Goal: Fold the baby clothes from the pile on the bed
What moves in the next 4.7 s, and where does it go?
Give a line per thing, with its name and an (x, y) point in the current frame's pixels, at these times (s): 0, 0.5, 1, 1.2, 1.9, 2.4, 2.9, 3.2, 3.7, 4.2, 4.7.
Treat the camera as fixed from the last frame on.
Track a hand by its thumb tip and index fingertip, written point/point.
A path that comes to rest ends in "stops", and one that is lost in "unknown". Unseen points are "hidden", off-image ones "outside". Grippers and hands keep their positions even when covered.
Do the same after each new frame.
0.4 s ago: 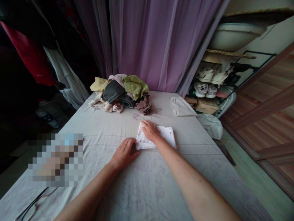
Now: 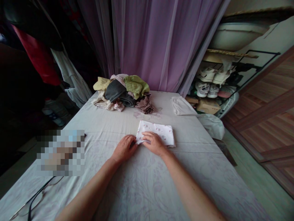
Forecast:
white patterned baby pants: (156, 133) (156, 134) (156, 133) (157, 133) (157, 134) (158, 133) (158, 132) (158, 132) (158, 132) (158, 135) (167, 128)
left hand: (136, 145)/(136, 144) (140, 141)/(137, 141) (135, 142)/(136, 141) (134, 142)/(136, 141) (133, 144)/(135, 143) (138, 143)/(141, 140) (152, 132)/(151, 126) (152, 130)/(149, 123) (144, 131)/(140, 123) (138, 131)/(138, 124) (132, 128)/(133, 125)
right hand: (144, 142)/(141, 140) (142, 138)/(142, 139) (143, 140)/(141, 140) (143, 142)/(141, 141) (141, 144)/(140, 145) (143, 141)/(140, 141) (155, 134)/(155, 127) (156, 134)/(158, 128) (162, 134)/(163, 127) (165, 132)/(168, 133) (172, 118)/(172, 118)

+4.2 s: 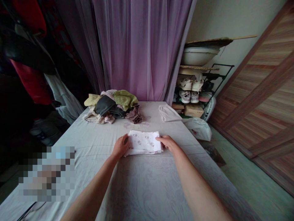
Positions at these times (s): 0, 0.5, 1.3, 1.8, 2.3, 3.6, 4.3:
white patterned baby pants: (144, 142) (149, 135) (147, 134) (149, 135) (149, 135) (149, 137) (147, 142)
left hand: (128, 141)/(129, 135) (122, 139)/(123, 136) (137, 153)/(139, 142) (142, 137)/(144, 134) (141, 131)/(144, 131) (143, 138)/(141, 142) (145, 142)/(144, 134)
right hand: (154, 139)/(156, 140) (157, 126)/(157, 125) (145, 140)/(143, 141) (157, 140)/(154, 139) (159, 138)/(153, 136) (160, 128)/(160, 123) (148, 136)/(150, 131)

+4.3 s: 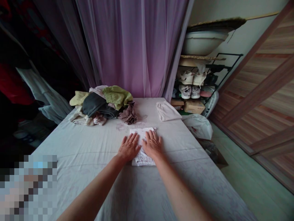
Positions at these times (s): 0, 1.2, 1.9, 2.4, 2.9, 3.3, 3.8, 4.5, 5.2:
white patterned baby pants: (142, 146) (142, 145) (154, 121) (164, 108) (167, 110) (167, 111) (170, 105) (167, 109) (168, 110)
left hand: (139, 146)/(139, 136) (113, 136)/(118, 133) (106, 137)/(110, 131) (106, 138)/(111, 131) (107, 138)/(111, 131) stops
right hand: (143, 139)/(145, 132) (149, 149)/(152, 145) (160, 113)/(160, 112) (171, 107)/(172, 106) (174, 110)/(177, 109) (172, 113)/(173, 113) (175, 101)/(178, 100) (172, 109)/(173, 108) (170, 115)/(171, 115)

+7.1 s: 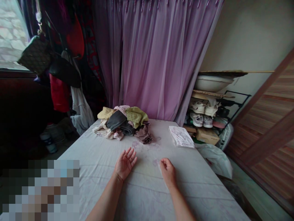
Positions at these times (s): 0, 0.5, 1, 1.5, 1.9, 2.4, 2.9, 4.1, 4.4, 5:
green baby shorts: (136, 116) (136, 116) (136, 116) (136, 116) (136, 116) (136, 116) (136, 116) (155, 130) (155, 144) (152, 146)
left hand: (126, 151)/(131, 148) (127, 152)/(130, 148) (127, 151)/(131, 147) (127, 152)/(130, 148) (129, 151)/(133, 148) (129, 140)/(130, 140) (129, 119)/(129, 118) (154, 120)/(157, 120) (160, 149)/(159, 150) (150, 137)/(147, 138)
right hand: (161, 161)/(160, 162) (162, 169)/(161, 171) (162, 170)/(159, 171) (159, 176)/(158, 177) (164, 170)/(162, 170) (165, 158)/(164, 160) (163, 159)/(161, 161) (166, 159)/(167, 155) (176, 159)/(176, 155) (164, 160)/(166, 154)

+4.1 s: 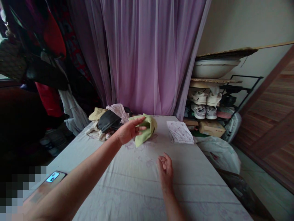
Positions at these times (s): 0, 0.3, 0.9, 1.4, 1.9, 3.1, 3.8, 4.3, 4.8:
green baby shorts: (145, 130) (148, 144) (148, 145) (159, 144) (157, 149) (141, 164) (147, 150) (130, 178) (133, 178)
left hand: (140, 120)/(145, 119) (150, 150)/(151, 151) (143, 136)/(141, 138) (152, 138)/(153, 135) unknown
right hand: (159, 160)/(162, 155) (170, 160)/(172, 155) (157, 162)/(160, 155) (164, 158)/(172, 153) (166, 162)/(175, 157) (168, 188)/(165, 171) (171, 167)/(165, 162) (154, 168)/(151, 167) (147, 147)/(147, 151)

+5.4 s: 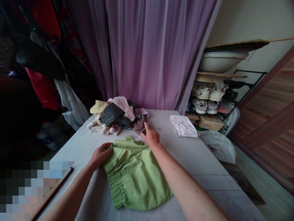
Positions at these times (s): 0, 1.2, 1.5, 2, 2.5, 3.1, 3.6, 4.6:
green baby shorts: (136, 173) (134, 174) (138, 169) (144, 150) (144, 148) (144, 144) (146, 158) (140, 156)
brown baby garment: (141, 124) (158, 125) stops
left hand: (113, 149)/(113, 144) (112, 151)/(113, 145) (115, 149)/(118, 142) (127, 137)/(129, 131) (120, 164)/(125, 160) (122, 154)/(123, 155) (118, 170)/(122, 168) (117, 152)/(118, 150)
right hand: (142, 134)/(144, 125) (134, 144)/(133, 143) (146, 132)/(146, 131) (162, 127)/(160, 122) (154, 193)/(150, 180) (160, 180)/(152, 173) (176, 188)/(171, 185) (148, 135)/(147, 131)

